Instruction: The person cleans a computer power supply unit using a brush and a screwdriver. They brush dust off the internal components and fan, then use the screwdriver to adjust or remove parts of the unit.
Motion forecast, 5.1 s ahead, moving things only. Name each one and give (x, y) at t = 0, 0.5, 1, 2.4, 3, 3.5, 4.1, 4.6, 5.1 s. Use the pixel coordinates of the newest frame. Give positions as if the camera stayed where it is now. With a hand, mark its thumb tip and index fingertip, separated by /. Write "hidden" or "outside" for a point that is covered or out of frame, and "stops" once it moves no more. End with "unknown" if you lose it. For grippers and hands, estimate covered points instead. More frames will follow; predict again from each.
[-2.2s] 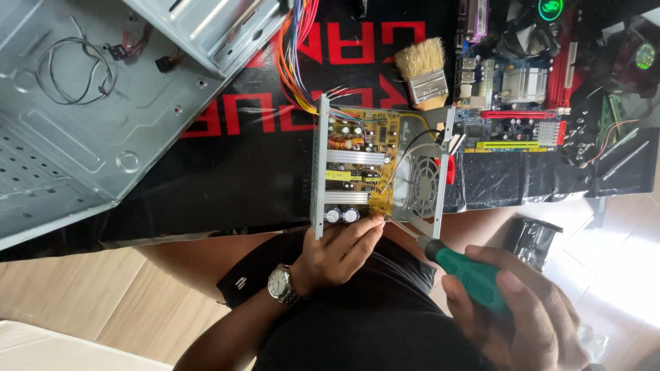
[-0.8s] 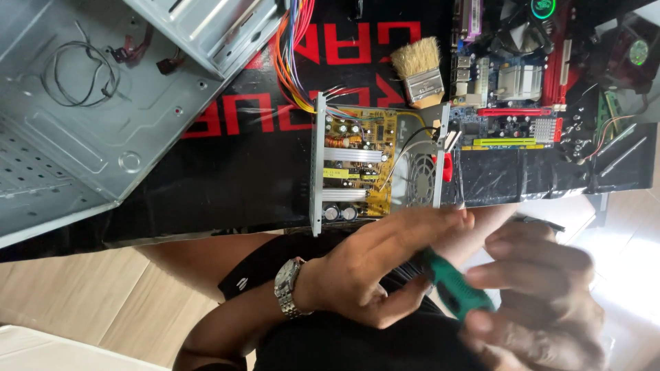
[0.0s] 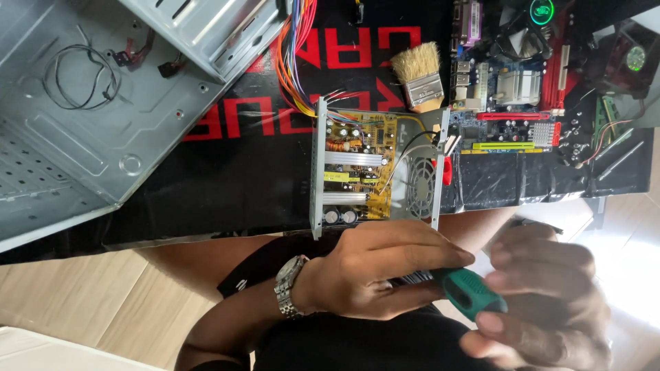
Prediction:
green-handled screwdriver: (460, 288) (471, 279) (473, 279) (481, 287) (504, 280) (550, 292) (568, 320) (597, 178) (538, 236)
left hand: (453, 294)/(461, 252) (455, 276)/(462, 248) (456, 276)/(455, 246) (455, 276)/(468, 251) (401, 232)/(396, 213) (411, 232)/(409, 221) (541, 332)/(510, 324) (412, 243)/(409, 226) (345, 202)/(314, 134)
right hand: (470, 325)/(484, 305) (470, 314)/(491, 297) (468, 314)/(501, 289) (473, 328)/(488, 304) (516, 325)/(543, 289) (576, 329)/(644, 319) (520, 344)/(517, 312) (584, 158)/(584, 156) (501, 215)/(513, 206)

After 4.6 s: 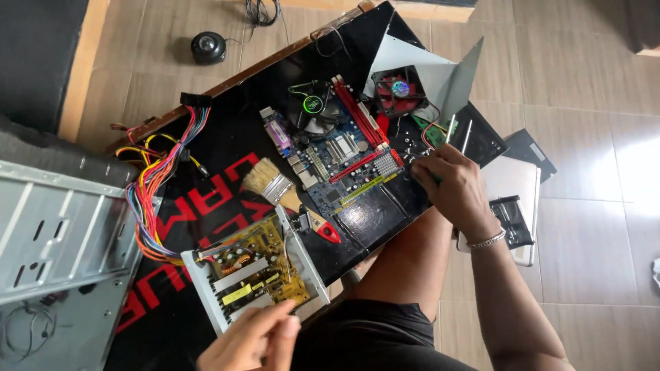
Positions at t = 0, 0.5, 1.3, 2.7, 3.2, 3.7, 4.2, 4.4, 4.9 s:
green-handled screwdriver: (434, 175) (395, 254) (345, 249) (220, 359) outside outside outside outside outside
open power supply unit with coloured cables: (256, 276) (256, 276) (241, 255) (255, 240) (250, 247) (255, 244) (261, 254) (249, 277) (243, 280)
left hand: (293, 321)/(294, 305) (216, 323)/(163, 292) (189, 299)/(159, 265) (250, 309)/(192, 281) (241, 321)/(197, 299) (224, 322)/(216, 303) (237, 331)/(226, 314) outside/(221, 346) outside
right hand: (414, 168)/(415, 166) (361, 253)/(368, 241) (326, 254)/(309, 222) outside outside outside outside outside outside

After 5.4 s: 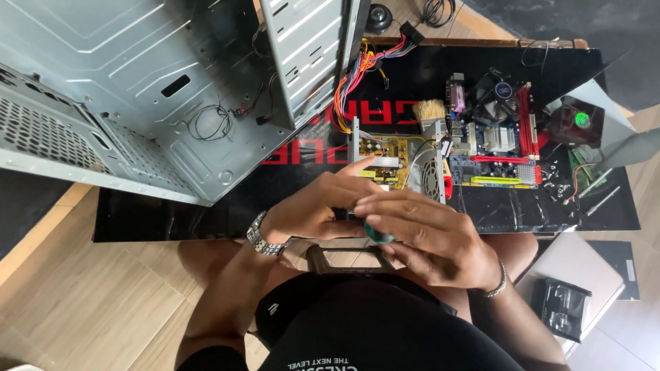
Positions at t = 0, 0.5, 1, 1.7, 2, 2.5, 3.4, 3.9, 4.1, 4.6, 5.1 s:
green-handled screwdriver: (376, 230) (371, 237) (383, 228) (380, 245) (382, 217) (377, 216) (373, 218) (380, 211) (377, 213) (379, 192) (379, 192)
open power supply unit with coloured cables: (397, 169) (398, 167) (397, 165) (396, 164) (394, 164) (393, 167) (399, 155) (396, 143) (395, 137) (393, 145) (396, 156)
left hand: (372, 237)/(385, 224) (376, 251)/(389, 238) (375, 238)/(392, 214) (376, 254)/(389, 223) (374, 233)/(385, 204) (369, 232)/(380, 212) (379, 222)/(372, 214) (377, 207)/(377, 206) (372, 197)/(365, 205) (381, 204)/(373, 195) (383, 213)/(383, 192)
right hand: (382, 260)/(372, 225) (393, 273)/(364, 252) (380, 258)/(381, 221) (377, 275)/(394, 245) (389, 237)/(394, 206) (370, 239)/(381, 204) (369, 244)/(370, 218) (371, 246)/(373, 215) (377, 237)/(369, 216) (385, 215)/(377, 190) (382, 216)/(386, 185)

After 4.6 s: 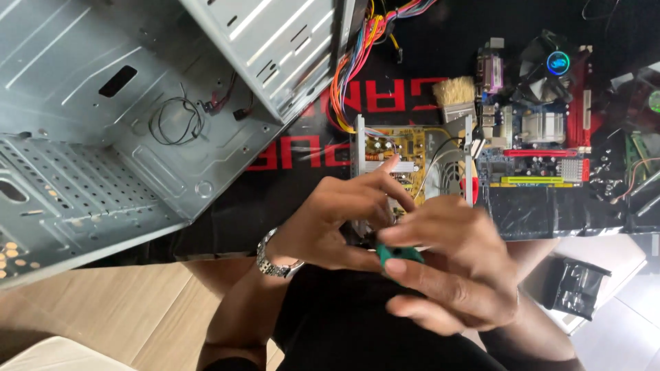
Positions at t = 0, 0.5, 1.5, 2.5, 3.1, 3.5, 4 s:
green-handled screwdriver: (395, 254) (394, 252) (386, 276) (439, 267) (444, 269) (359, 303) (283, 282)
open power supply unit with coloured cables: (412, 173) (417, 189) (428, 214) (438, 192) (400, 191) (371, 200) (370, 217)
left hand: (397, 269)/(386, 247) (400, 281)/(400, 245) (411, 308)/(404, 273) (468, 262)/(452, 240) (444, 250)/(438, 240) (363, 283)/(375, 266) (311, 275)/(313, 240)
right hand: (404, 294)/(393, 260) (399, 289)/(405, 250) (430, 261)/(433, 238) (577, 217)/(583, 216) (613, 216)/(610, 215) (476, 252)/(484, 220) (403, 302)/(409, 264)

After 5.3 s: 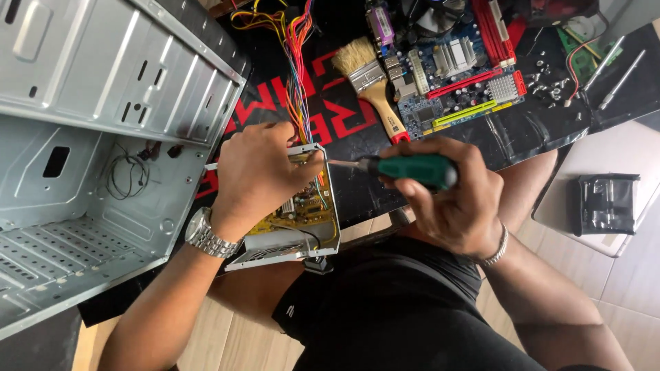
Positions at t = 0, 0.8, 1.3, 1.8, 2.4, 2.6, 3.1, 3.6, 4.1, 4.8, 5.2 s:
green-handled screwdriver: (404, 168) (350, 159) (313, 150) (332, 148) (324, 155) (324, 157) (314, 154) (307, 154) (302, 152) (290, 149) (283, 157)
left hand: (321, 153)/(280, 166) (313, 155)/(274, 172) (296, 161)/(274, 171) (307, 164)/(274, 177) (292, 174)/(274, 175) (311, 163)/(274, 175) (294, 163)/(277, 180) (304, 164)/(274, 177) (311, 163)/(285, 169) (299, 159)/(292, 159) (306, 160)/(284, 162)
right hand: (402, 186)/(416, 149) (331, 179)/(344, 137) (283, 179)/(315, 139) (298, 171)/(328, 131) (293, 181)/(322, 139) (293, 185)/(319, 141) (278, 178)/(319, 144) (262, 165)/(324, 148) (273, 175)/(296, 139) (259, 160)/(294, 121) (264, 178)/(267, 142)

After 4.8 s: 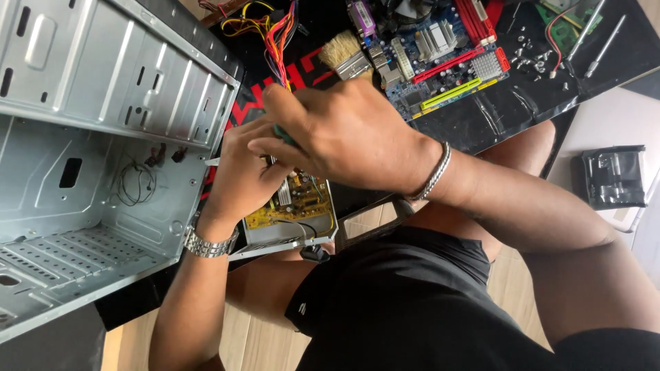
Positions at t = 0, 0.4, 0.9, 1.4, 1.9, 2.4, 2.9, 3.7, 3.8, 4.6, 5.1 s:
green-handled screwdriver: (284, 134) (276, 141) (277, 144) (282, 144) (278, 136) (278, 129) (281, 125) (286, 126) (292, 134) (296, 115) (309, 115)
left hand: (295, 149)/(289, 150) (302, 149)/(282, 152) (313, 156)/(285, 144) (299, 150)/(296, 116) (305, 149)/(293, 138) (298, 154)/(297, 128) (305, 149)/(295, 140) (312, 148)/(313, 129) (312, 148)/(307, 139) (315, 146)/(303, 145) (317, 152)/(311, 138)
right hand: (255, 147)/(285, 108) (260, 161)/(261, 128) (264, 177)/(245, 116) (270, 165)/(238, 127) (270, 169)/(242, 128) (263, 161)/(244, 118) (262, 155)/(239, 106) (282, 138)/(254, 106) (286, 135)/(257, 106) (289, 129)/(264, 81) (308, 129)/(287, 83)

